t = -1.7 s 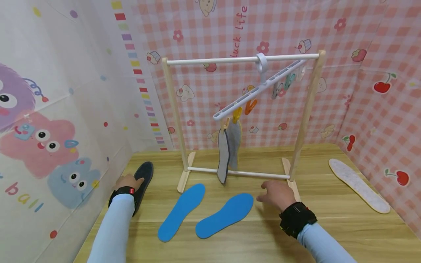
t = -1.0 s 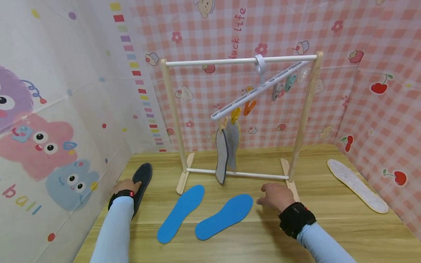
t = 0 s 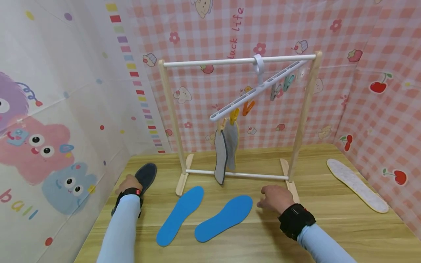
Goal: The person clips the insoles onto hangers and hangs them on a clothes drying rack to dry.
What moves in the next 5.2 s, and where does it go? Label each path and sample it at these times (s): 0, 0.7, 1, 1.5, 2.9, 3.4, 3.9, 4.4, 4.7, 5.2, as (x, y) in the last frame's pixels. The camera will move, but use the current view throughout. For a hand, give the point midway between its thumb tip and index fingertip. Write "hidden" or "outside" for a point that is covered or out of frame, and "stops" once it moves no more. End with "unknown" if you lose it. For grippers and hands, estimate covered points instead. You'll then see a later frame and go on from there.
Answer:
dark gray insole: (139, 185) (141, 184) (143, 184) (146, 178) (175, 161) (193, 160) (206, 162) (220, 165) (228, 165) (237, 161)
left hand: (137, 181) (140, 181) (140, 179) (143, 175) (175, 160) (192, 160) (205, 164) (217, 168) (224, 168) (233, 166)
right hand: (257, 197) (258, 197) (258, 196) (257, 196) (256, 195) (255, 194) (256, 191) (256, 182) (257, 170) (255, 144)

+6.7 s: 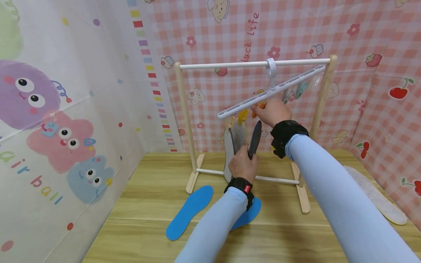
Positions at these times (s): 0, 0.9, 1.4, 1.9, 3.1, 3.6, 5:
dark gray insole: (253, 146) (245, 142) stops
white hanger with colorful clips: (272, 92) (271, 94) (269, 94) (264, 94) (262, 92) stops
left hand: (248, 153) (240, 153) (241, 149) (241, 148) (237, 155) (236, 157) (233, 165)
right hand: (254, 112) (251, 110) (249, 107) (247, 108) (250, 133) (255, 136) (264, 153)

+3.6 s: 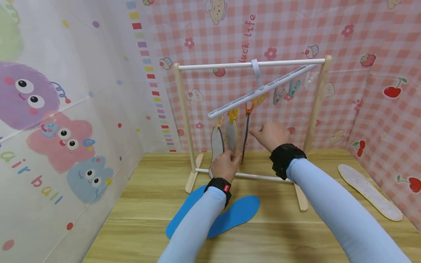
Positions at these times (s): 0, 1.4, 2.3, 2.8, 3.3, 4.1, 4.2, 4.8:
blue insole: (185, 209) (185, 209) (185, 209) (185, 209) (185, 209) (185, 209) (185, 209) (200, 202)
left hand: (235, 156) (231, 164) (231, 176) (229, 186) (223, 188) (208, 193) (206, 194) (199, 198)
right hand: (253, 135) (262, 152) (266, 170) (265, 181) (265, 195) (266, 204) stops

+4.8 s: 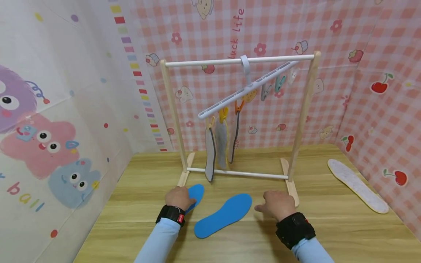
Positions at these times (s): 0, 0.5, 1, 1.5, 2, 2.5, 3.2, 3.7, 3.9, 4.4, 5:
blue insole: (189, 205) (189, 207) (188, 207) (189, 207) (190, 207) (190, 207) (190, 207) (190, 206) (191, 206) (194, 203) (200, 193)
left hand: (191, 198) (191, 199) (191, 200) (191, 200) (191, 197) (193, 196) (194, 194) (194, 193) (194, 193) (194, 190) (200, 185)

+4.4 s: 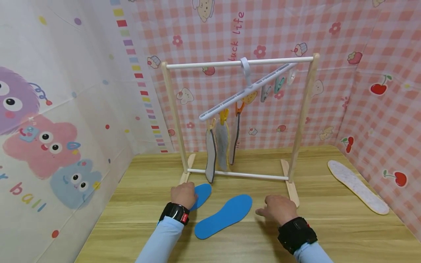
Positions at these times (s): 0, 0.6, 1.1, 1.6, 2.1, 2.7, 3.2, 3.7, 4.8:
blue insole: (194, 204) (200, 193) (207, 187) (214, 182) (219, 175) (226, 171) (230, 164) (235, 156) (243, 138)
left hand: (195, 191) (200, 186) (205, 183) (212, 177) (218, 172) (224, 165) (229, 159) (232, 152) (239, 136)
right hand: (258, 206) (258, 206) (259, 205) (259, 202) (262, 193) (265, 175) (267, 161) (267, 142) (262, 111)

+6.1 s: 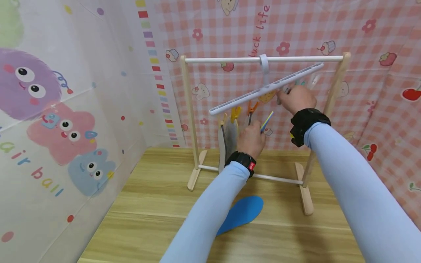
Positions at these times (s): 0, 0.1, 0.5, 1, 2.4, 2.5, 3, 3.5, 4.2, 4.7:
white hanger with colorful clips: (266, 89) (264, 90) (251, 90) (245, 91) stops
left hand: (259, 130) (258, 130) (253, 131) (250, 132) (255, 131) (255, 131) (254, 136) (252, 139) (237, 141) (230, 145)
right hand: (276, 100) (274, 101) (266, 102) (260, 103) (259, 104) (259, 104) (262, 109) (264, 111) (269, 116) (272, 124)

